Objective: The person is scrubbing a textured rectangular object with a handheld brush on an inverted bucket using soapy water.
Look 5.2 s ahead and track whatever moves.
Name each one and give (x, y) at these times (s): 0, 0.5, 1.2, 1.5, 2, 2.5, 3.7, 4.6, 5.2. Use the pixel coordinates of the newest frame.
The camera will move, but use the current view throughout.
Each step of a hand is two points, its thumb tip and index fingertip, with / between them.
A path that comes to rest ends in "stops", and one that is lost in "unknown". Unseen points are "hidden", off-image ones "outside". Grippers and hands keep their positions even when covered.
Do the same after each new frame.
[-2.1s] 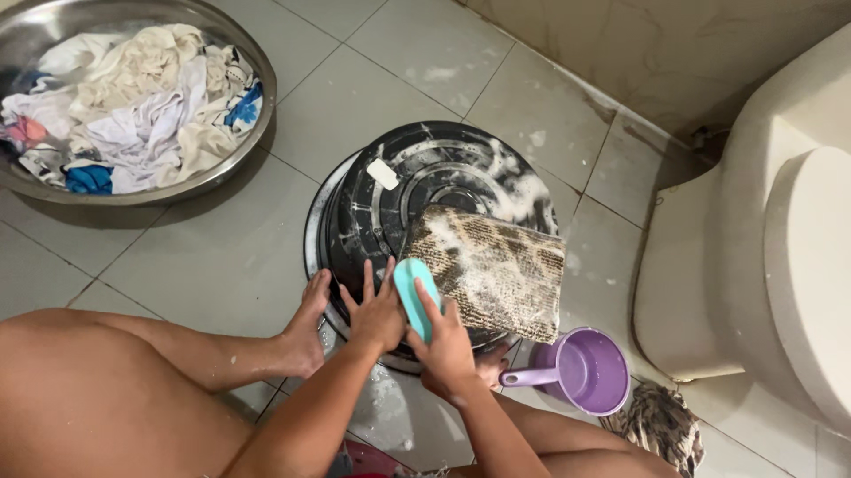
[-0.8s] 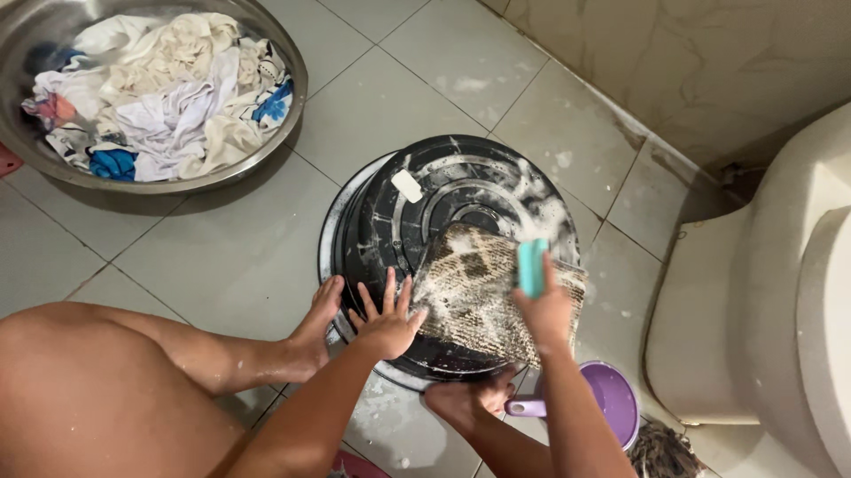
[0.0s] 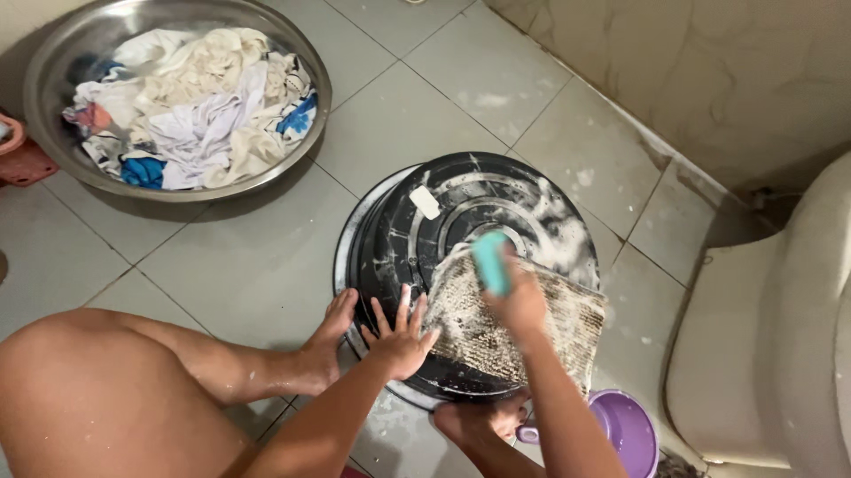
teal scrub brush: (493, 264) (473, 268) (466, 250) (590, 293) (576, 295) (465, 307) (625, 371) (524, 336) (477, 360)
brown patterned woven cloth: (515, 319) (519, 318) (518, 324) (503, 313) (503, 314) (516, 324) (524, 308) (472, 285) (473, 281)
left hand: (435, 330)/(422, 295) (437, 332)/(424, 297) (439, 332)/(426, 297) (437, 330)/(424, 295) (436, 330)/(424, 295) (437, 332)/(424, 296) (487, 287)/(485, 280) (418, 325)/(405, 326) (417, 323)/(404, 322)
right hand: (486, 293)/(502, 243) (473, 302)/(479, 246) (456, 281)/(479, 230) (566, 307)/(611, 284) (551, 312)/(592, 284) (452, 340)/(483, 288) (613, 388)/(613, 380) (509, 370)/(537, 316) (467, 405)/(477, 348)

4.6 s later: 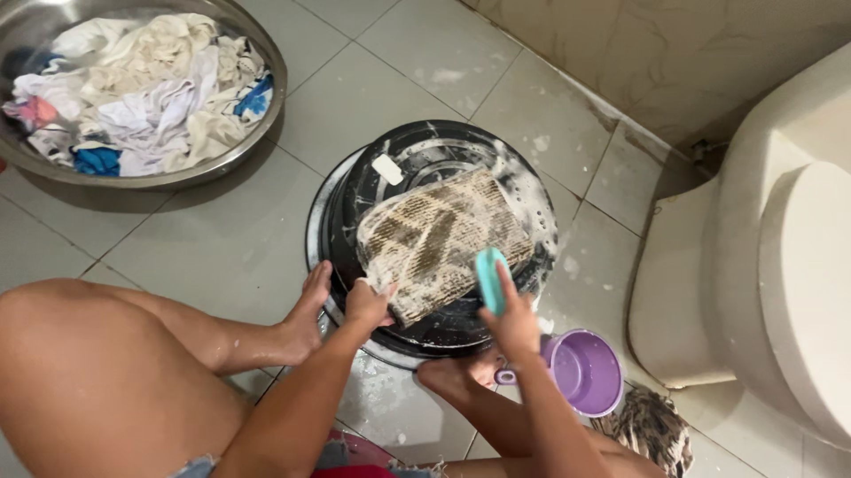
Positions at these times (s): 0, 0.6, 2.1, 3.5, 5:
teal scrub brush: (492, 280) (452, 308) (533, 257) (432, 269) (426, 261)
left hand: (395, 285)/(382, 289) (393, 284)/(381, 285) (395, 290)/(359, 284) (390, 299)/(359, 283) (385, 300)/(362, 283)
right hand: (482, 312)/(502, 260) (447, 350)/(450, 297) (518, 280)/(550, 239) (432, 298)/(444, 247) (423, 298)/(440, 244)

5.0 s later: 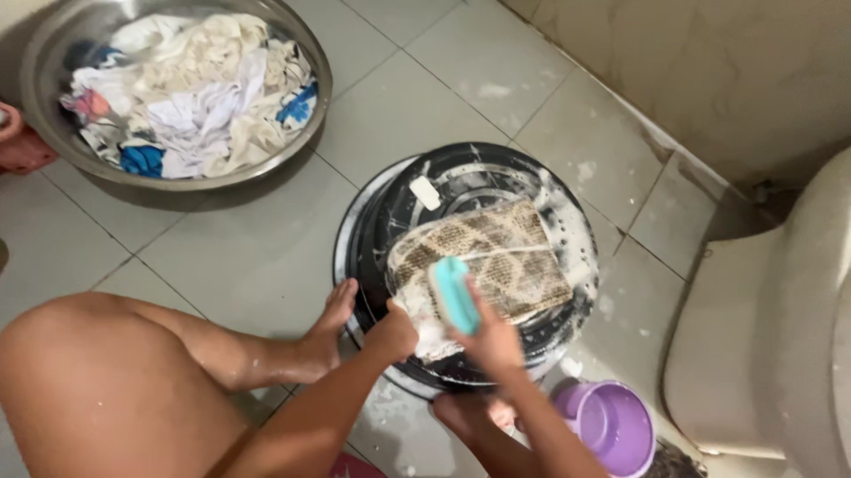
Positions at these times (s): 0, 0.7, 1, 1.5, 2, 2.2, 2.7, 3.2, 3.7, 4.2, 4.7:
teal scrub brush: (455, 295) (536, 250) (448, 263) (444, 256) (457, 239) (520, 220) (529, 218) (464, 240) (433, 287) (437, 339) (420, 341)
left hand: (406, 326)/(384, 303) (394, 346)/(384, 314) (398, 346)/(388, 314) (404, 338)/(393, 318) (404, 340)/(389, 315) (404, 339)/(390, 313) (408, 332)/(393, 322) (403, 332)/(392, 313) (407, 327)/(393, 312) (401, 321)/(393, 319) (390, 290)/(398, 305)
right hand: (447, 334)/(472, 279) (513, 269)/(543, 272) (447, 300)/(477, 259) (441, 291)/(467, 264) (454, 272)/(489, 259) (496, 252)/(523, 250) (500, 246)/(532, 249) (447, 266)/(485, 257) (422, 324)/(460, 286) (428, 378)/(452, 360) (421, 378)/(447, 349)

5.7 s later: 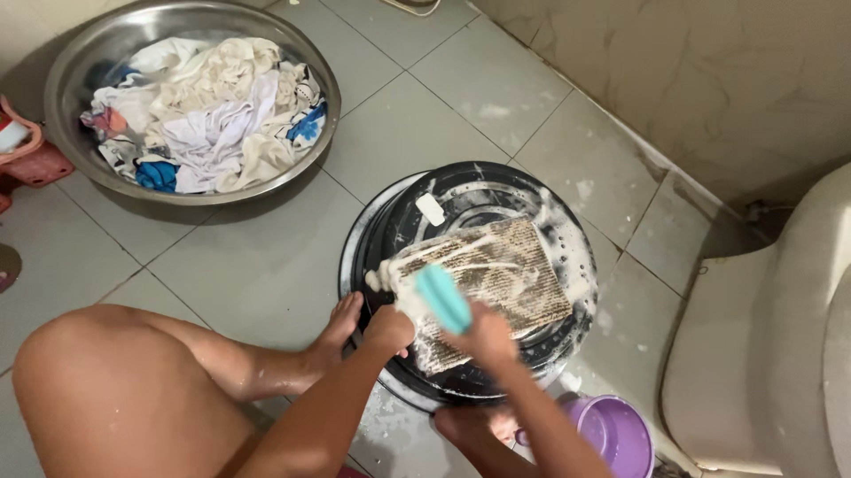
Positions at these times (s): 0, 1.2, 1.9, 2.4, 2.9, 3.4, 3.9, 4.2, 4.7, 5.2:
teal scrub brush: (443, 299) (473, 242) (436, 301) (539, 341) (524, 340) (510, 342) (510, 342) (507, 344) (469, 345) (470, 244)
brown patterned woven cloth: (479, 285) (479, 293) (478, 284) (465, 285) (438, 304) (450, 304) (437, 284) (432, 291) stops
left hand: (404, 328)/(401, 347) (407, 320)/(399, 332) (399, 331)/(393, 338) (408, 316)/(397, 315) (420, 258)/(405, 260) (444, 358)/(479, 332) (417, 318)/(426, 276) (441, 351)/(464, 319) (446, 351)/(454, 292) (441, 336)/(454, 294)
right hand: (447, 333)/(464, 295) (456, 271)/(489, 256) (438, 333)/(467, 305) (521, 370)/(545, 364) (505, 367)/(516, 361) (500, 369)/(522, 344) (496, 365)/(524, 346) (483, 376)/(526, 341) (454, 374)/(481, 332) (456, 269)/(477, 232)

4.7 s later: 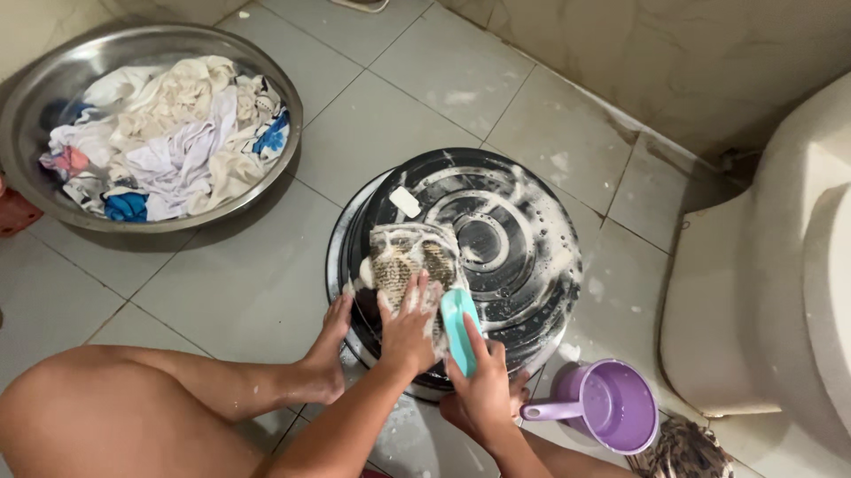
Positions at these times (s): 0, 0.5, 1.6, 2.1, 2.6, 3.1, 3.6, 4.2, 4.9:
teal scrub brush: (461, 329) (451, 231) (449, 259) (439, 254) (460, 336) (444, 228) (474, 325) (464, 299) (453, 254)
left hand: (440, 338)/(441, 280) (434, 325)/(441, 282) (420, 323)/(430, 280) (422, 315)/(429, 292) (417, 327)/(429, 282) (417, 319)/(425, 277) (423, 326)/(432, 278) (418, 328)/(426, 281) (439, 351)/(420, 279)
right hand: (450, 360)/(471, 315) (441, 257)/(457, 219) (439, 284)/(457, 243) (429, 282)/(442, 239) (454, 374)/(464, 325) (434, 255)/(451, 213) (468, 352)/(483, 307) (455, 329)/(471, 285) (437, 282)/(462, 238)

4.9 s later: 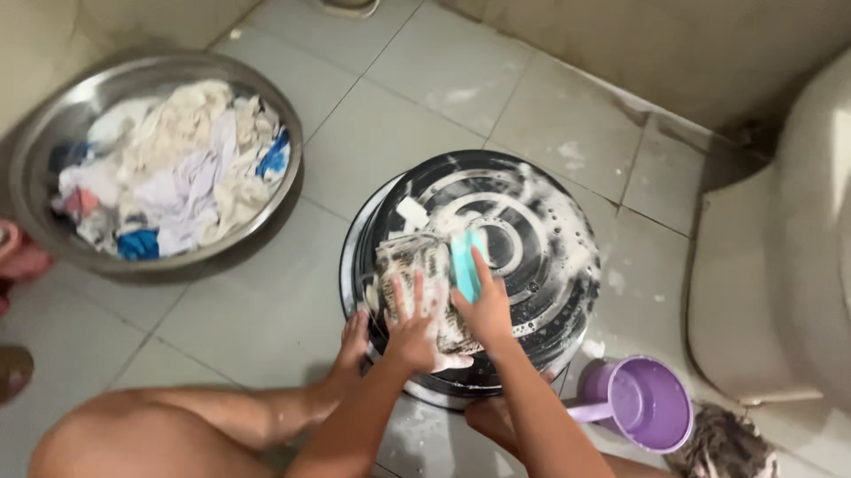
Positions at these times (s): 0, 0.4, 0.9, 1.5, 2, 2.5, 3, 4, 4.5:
teal scrub brush: (468, 263) (526, 337) (542, 341) (514, 339) (531, 260) (496, 278) (501, 349) (483, 330) (468, 294)
brown patterned woven cloth: (424, 292) (432, 291) (476, 290) (487, 301) (483, 307) (481, 302) (483, 298) stops
left hand: (461, 364)/(436, 290) (418, 322)/(381, 297) (485, 355)/(481, 319) (468, 368)/(474, 287) (470, 347)/(479, 283) (460, 358)/(471, 299) (464, 344)/(448, 279) (442, 335)/(450, 277) (439, 330)/(447, 279)
right hand: (454, 293)/(477, 246) (509, 359)/(543, 324) (524, 353)/(556, 325) (495, 368)/(522, 323) (516, 282)/(541, 245) (486, 308)/(502, 260) (491, 385)/(506, 330) (475, 362)/(488, 309) (459, 327)/(471, 276)

